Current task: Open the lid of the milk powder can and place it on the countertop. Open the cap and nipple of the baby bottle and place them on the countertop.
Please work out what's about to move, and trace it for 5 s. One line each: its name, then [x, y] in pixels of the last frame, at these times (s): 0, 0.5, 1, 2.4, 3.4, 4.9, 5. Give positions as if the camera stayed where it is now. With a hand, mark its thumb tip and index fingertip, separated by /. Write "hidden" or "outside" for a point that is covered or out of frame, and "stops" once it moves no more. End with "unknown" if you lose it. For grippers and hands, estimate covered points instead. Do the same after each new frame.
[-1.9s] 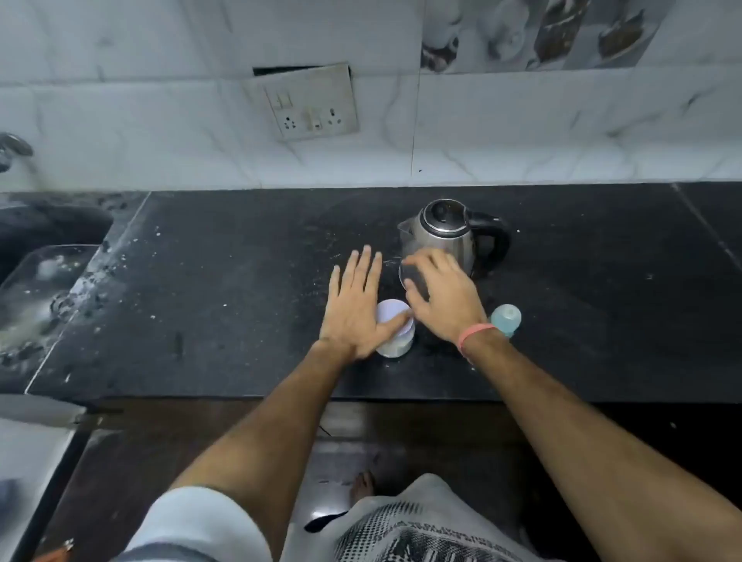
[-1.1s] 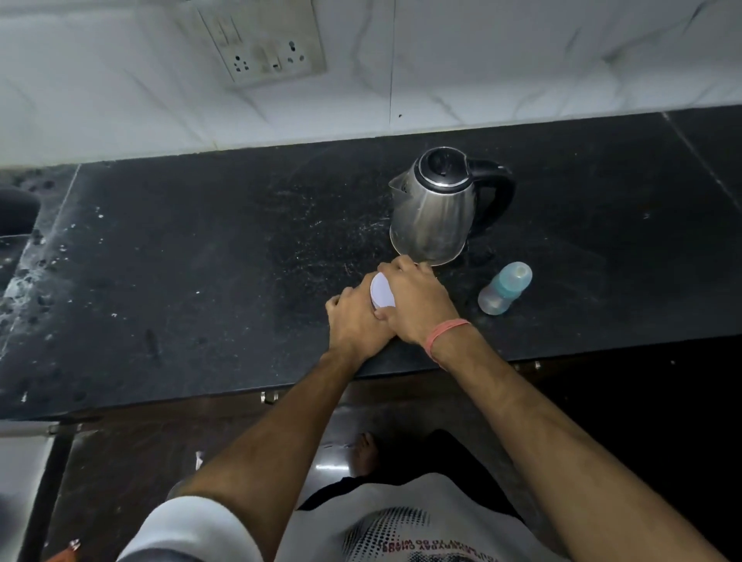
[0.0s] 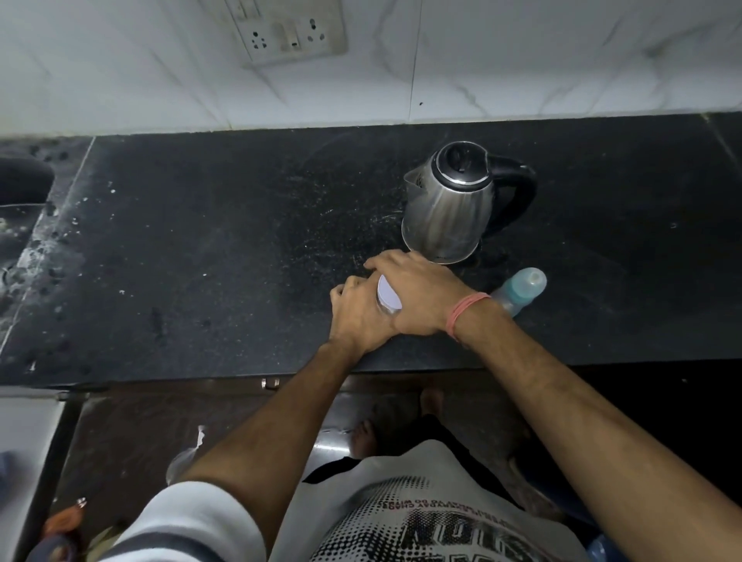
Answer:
round lavender lid: [392, 293] [394, 297] [395, 285] [446, 325] [445, 333] [437, 326] [437, 326]
left hand: [416, 308]/[395, 285] [426, 317]/[397, 286] [421, 318]/[397, 278] [427, 319]/[376, 286] [425, 333]/[375, 290] [522, 301]/[513, 276] [524, 301]/[513, 276]
right hand: [379, 317]/[368, 260] [390, 312]/[369, 282] [372, 303]/[378, 263] [433, 341]/[462, 342] [432, 359]/[454, 353] [516, 295]/[522, 264] [515, 297]/[520, 265]

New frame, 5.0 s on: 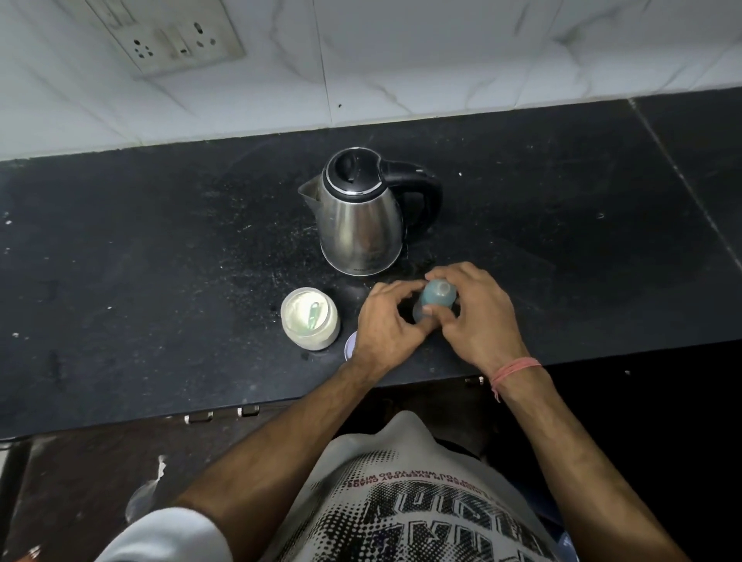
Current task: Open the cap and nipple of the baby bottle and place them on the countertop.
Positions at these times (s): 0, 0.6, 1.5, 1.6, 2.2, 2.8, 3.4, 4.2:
clear dome bottle cap: [439, 293] [441, 292] [446, 267] [463, 263] [490, 295] [475, 302] hidden hidden
right hand: [427, 309]/[430, 274] [429, 313]/[429, 270] [437, 286]/[442, 239] [452, 281]/[461, 242] [488, 310]/[482, 278] [484, 285]/[470, 262] [420, 301]/[433, 274] [409, 299]/[449, 283]

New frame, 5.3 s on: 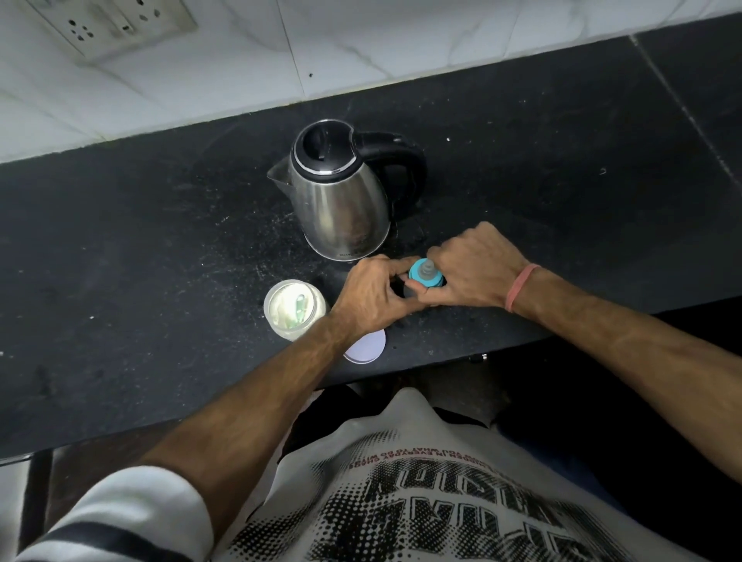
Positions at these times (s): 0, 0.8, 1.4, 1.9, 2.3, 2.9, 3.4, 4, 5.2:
bottle nipple with turquoise ring: [425, 272] [439, 249] [427, 274] [418, 265] [420, 267] [423, 266] [445, 257] [451, 328] [446, 329]
left hand: [428, 294]/[428, 262] [453, 286]/[430, 260] [451, 309]/[449, 285] [434, 295]/[426, 268] [435, 288]/[421, 269] [439, 289]/[422, 269] [440, 302]/[419, 268] [439, 300]/[415, 271] [426, 330]/[388, 237]
right hand: [410, 283]/[454, 269] [414, 238]/[456, 264] [402, 272]/[441, 271] [410, 279]/[418, 251] [400, 278]/[417, 241] [411, 279]/[406, 244] [438, 270]/[435, 225] [445, 341]/[439, 308] [413, 273]/[411, 260]

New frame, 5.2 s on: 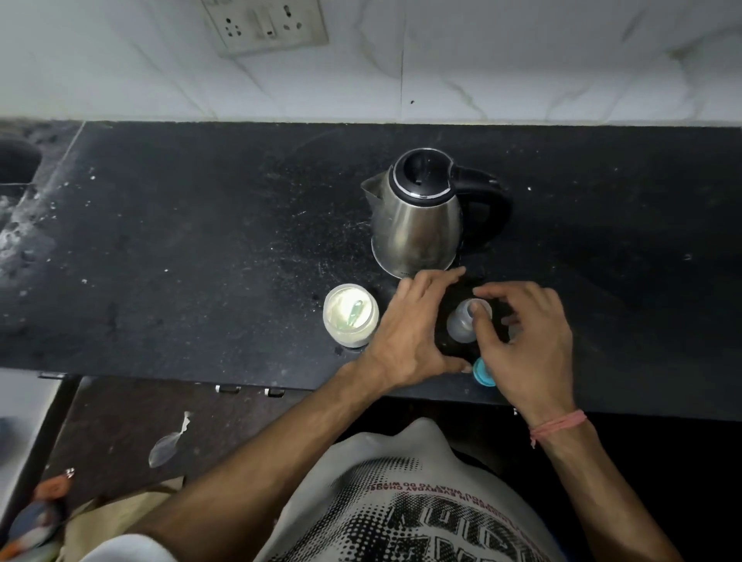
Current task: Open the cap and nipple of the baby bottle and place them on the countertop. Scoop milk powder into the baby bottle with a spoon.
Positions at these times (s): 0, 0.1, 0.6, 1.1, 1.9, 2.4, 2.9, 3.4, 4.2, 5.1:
small pale green scoop: [355, 312] [355, 312] [352, 310] [350, 309] [352, 309] [447, 270] [510, 308] [490, 313] [488, 315] [496, 314]
left hand: [472, 368]/[457, 269] [456, 355]/[442, 262] [374, 327]/[351, 282] [376, 327]/[336, 281] [379, 326]/[337, 282] [424, 298]/[374, 240] [498, 341]/[475, 284] [494, 340]/[477, 304] stops
right hand: [476, 310]/[477, 297] [461, 306]/[462, 290] [352, 297]/[343, 288] [352, 292]/[355, 293] [377, 299]/[374, 304] [484, 270]/[477, 278] [549, 320]/[540, 320] [523, 331]/[512, 314] [517, 335]/[512, 317] [525, 328]/[522, 318]

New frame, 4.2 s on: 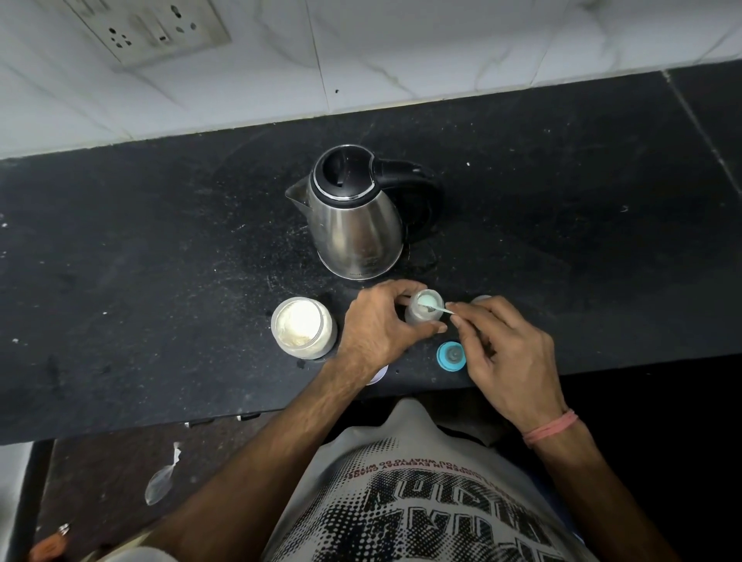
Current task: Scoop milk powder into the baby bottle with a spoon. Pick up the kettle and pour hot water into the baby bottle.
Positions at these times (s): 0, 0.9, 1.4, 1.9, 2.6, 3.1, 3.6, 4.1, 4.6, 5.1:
small pale green scoop: [436, 306] [443, 304] [446, 293] [349, 288] [293, 317] [291, 333] [295, 330] [300, 327] stops
left hand: [446, 329]/[427, 295] [445, 329]/[427, 294] [447, 333]/[414, 269] [334, 337]/[284, 279] [321, 340]/[284, 306] [316, 338]/[282, 306] [312, 340]/[287, 306] [329, 328]/[299, 280] [447, 341]/[416, 276] [427, 317]/[419, 281]
right hand: [465, 322]/[459, 305] [472, 314]/[467, 304] [478, 299]/[472, 293] [382, 286]/[373, 280] [297, 310]/[300, 310] [303, 329]/[303, 313] [296, 326]/[291, 306] [328, 317]/[328, 295] [415, 199]/[425, 169] [384, 153]/[409, 194]

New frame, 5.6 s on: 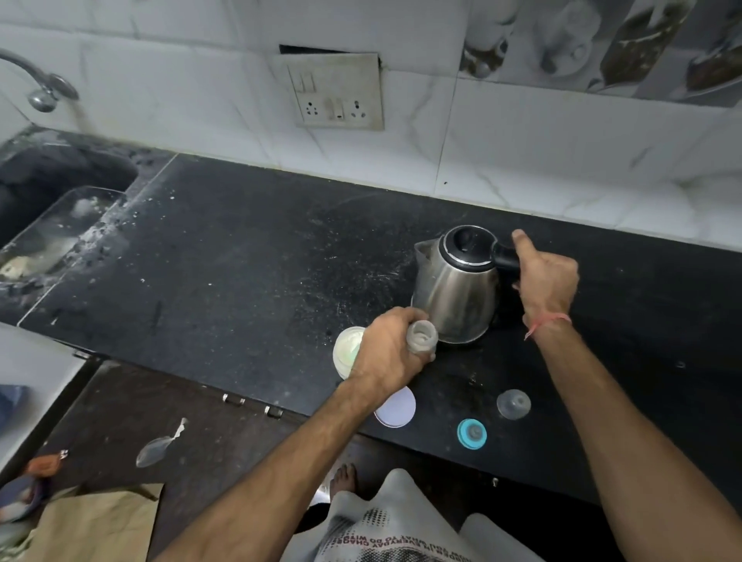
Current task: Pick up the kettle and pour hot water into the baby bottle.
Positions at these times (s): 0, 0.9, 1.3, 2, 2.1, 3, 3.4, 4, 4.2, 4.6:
clear baby bottle: [420, 340] [436, 349] stops
steel kettle with black handle: [459, 285] [529, 330] [526, 329] [520, 330] stops
left hand: [430, 349]/[424, 323] [456, 366]/[440, 336] stops
right hand: [514, 231]/[524, 282] [579, 265]/[594, 305] [565, 264]/[585, 299] [547, 266]/[570, 302] [543, 265]/[564, 303] [531, 265]/[553, 301] stops

